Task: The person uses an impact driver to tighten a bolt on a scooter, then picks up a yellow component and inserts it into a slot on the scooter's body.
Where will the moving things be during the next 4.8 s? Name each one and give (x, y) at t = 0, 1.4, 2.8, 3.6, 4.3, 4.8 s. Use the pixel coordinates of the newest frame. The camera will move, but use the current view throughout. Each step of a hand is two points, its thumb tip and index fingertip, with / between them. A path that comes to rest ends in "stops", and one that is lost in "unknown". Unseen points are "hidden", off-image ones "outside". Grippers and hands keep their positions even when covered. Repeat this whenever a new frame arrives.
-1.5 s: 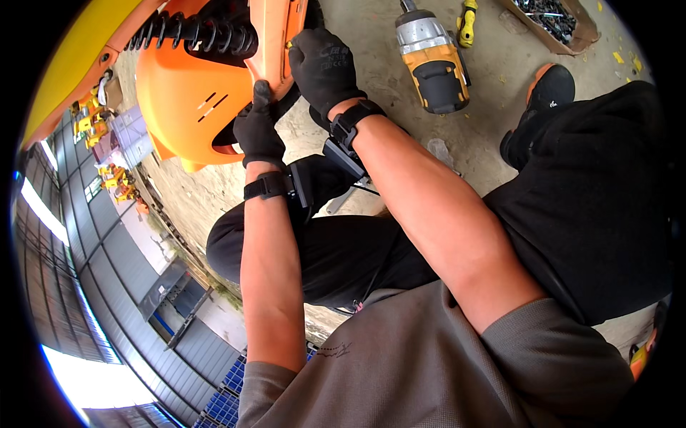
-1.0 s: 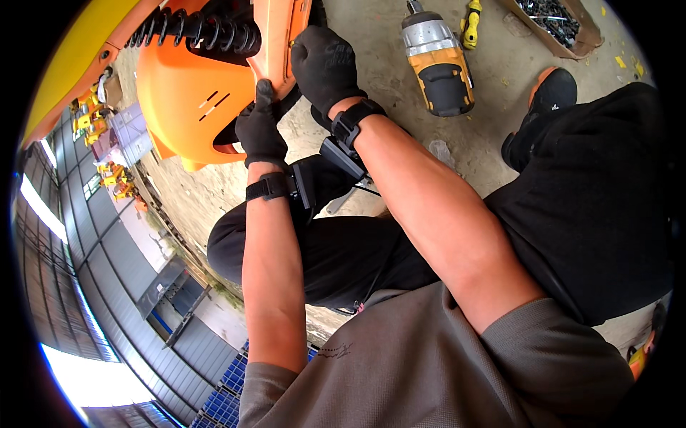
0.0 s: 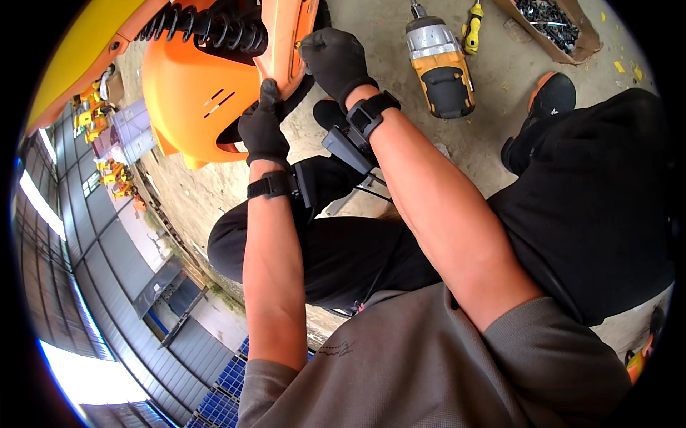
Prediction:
small metal bolt: (297, 45) hidden hidden hidden (308, 55) (302, 49)
left hand: (266, 81)/(271, 87) (270, 74)/(278, 85) (268, 88)/(273, 88) (285, 97)/(277, 82) (275, 86)/(282, 89) (270, 85)/(275, 88)
right hand: (304, 44)/(307, 45) (308, 51)/(309, 54) (306, 48)/(303, 57) (294, 90)/(286, 92) (315, 57)/(310, 54) (307, 53)/(303, 48)

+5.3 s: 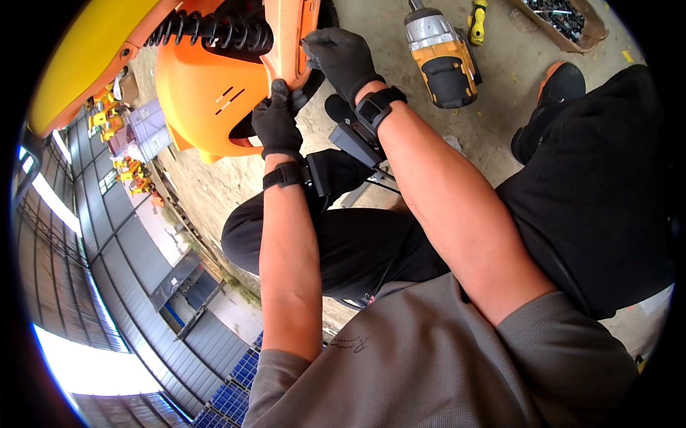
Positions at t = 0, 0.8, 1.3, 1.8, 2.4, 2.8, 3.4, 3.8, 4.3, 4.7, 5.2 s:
left hand: (278, 83)/(284, 84) (276, 82)/(283, 85) (278, 82)/(283, 85) (278, 83)/(286, 86) (274, 81)/(283, 84) (279, 79)/(285, 80) (297, 85)/(302, 93) (295, 74)/(313, 79) (280, 74)/(290, 84) stops
right hand: (306, 46)/(306, 43) (305, 40)/(309, 39) (305, 43)/(308, 40) (306, 48)/(306, 44) (310, 42)/(314, 40) (315, 38)/(314, 40) (315, 38)/(314, 39) (306, 49)/(310, 46) (306, 49)/(314, 48) (313, 40)/(320, 39) (310, 42)/(320, 38)

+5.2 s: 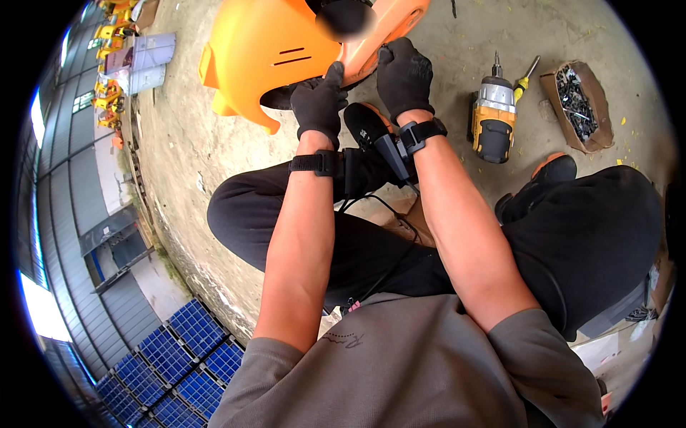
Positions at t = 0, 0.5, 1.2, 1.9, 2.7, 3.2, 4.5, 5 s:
yellow and black DeWalt impact driver: (494, 119) (494, 119) (494, 119) (494, 119) (494, 119) (494, 119) (472, 97) (443, 106)
left hand: (340, 64)/(333, 75) (340, 64)/(334, 74) (339, 64)/(334, 73) (340, 64)/(335, 72) (342, 66)/(336, 74) (342, 63)/(327, 67) (345, 58)/(341, 59) (340, 63)/(338, 65)
right hand: (381, 48)/(390, 49) (385, 42)/(391, 55) (386, 47)/(392, 48) (385, 46)/(388, 58) (392, 45)/(380, 58) (395, 114)/(398, 114) (438, 99)/(435, 85) (408, 115)/(403, 100)

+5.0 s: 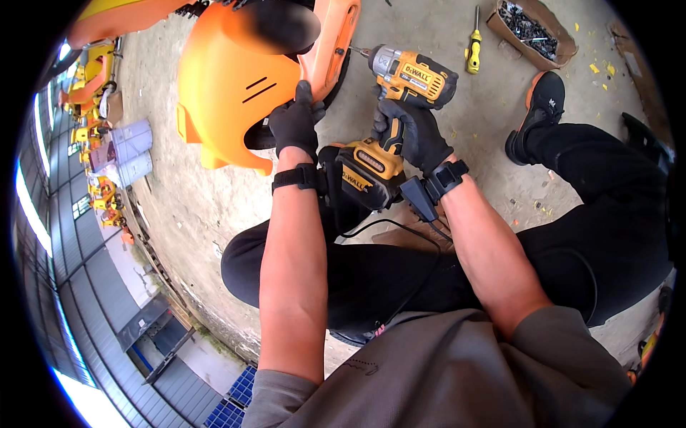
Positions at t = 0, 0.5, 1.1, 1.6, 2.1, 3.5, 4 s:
yellow and black DeWalt impact driver: (412, 79) (406, 82) (404, 82) (404, 81) (396, 83) (391, 89) (397, 81)
right hand: (385, 104)/(376, 94) (379, 107)/(370, 98) (378, 104)/(368, 99) (378, 107)/(369, 100) (379, 112)/(385, 92) (394, 103)/(389, 82) (386, 109)/(390, 94)

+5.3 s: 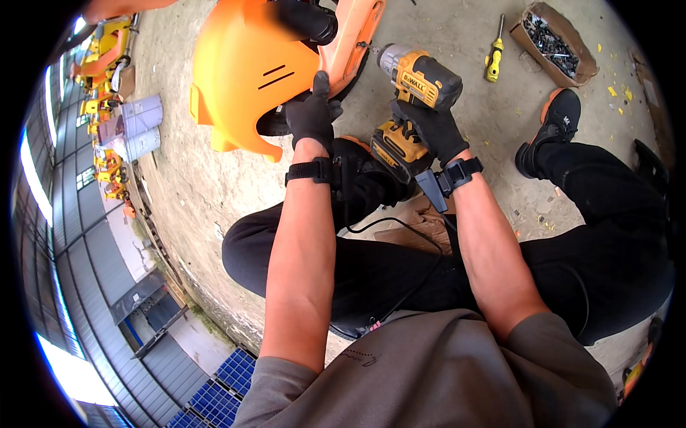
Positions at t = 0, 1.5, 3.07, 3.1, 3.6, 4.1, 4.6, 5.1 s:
left hand: (322, 71)/(323, 87) (402, 100)/(409, 81) (384, 82)/(396, 100) (383, 82)/(396, 101) (391, 86)/(396, 92) (388, 76)/(402, 99) (394, 123)/(390, 133) (415, 137)/(399, 141)
right hand: (398, 105)/(399, 95) (397, 106)/(397, 93) (395, 107)/(393, 100) (395, 107)/(393, 100) (396, 108)/(393, 107) (399, 104)/(394, 103) (399, 93)/(393, 89) (399, 95)/(393, 94)

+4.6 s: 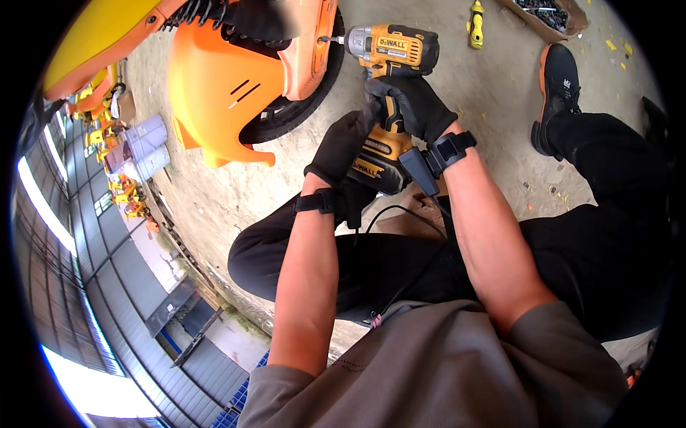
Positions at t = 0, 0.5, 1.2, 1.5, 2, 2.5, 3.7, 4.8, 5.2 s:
left hand: (373, 113)/(375, 122) (397, 124)/(385, 129) (398, 120)/(386, 126) (398, 121)/(385, 129) (397, 120)/(386, 129) (398, 122)/(386, 129) (391, 125)/(379, 131) (378, 130)/(367, 130) (373, 131)/(368, 128)
right hand: (373, 81)/(367, 77) (373, 83)/(367, 83) (374, 83)/(367, 81) (375, 83)/(368, 81) (375, 82)/(366, 78) (375, 83)/(366, 80) (370, 87)/(365, 86) (363, 92)/(358, 87) (363, 89)/(358, 86)

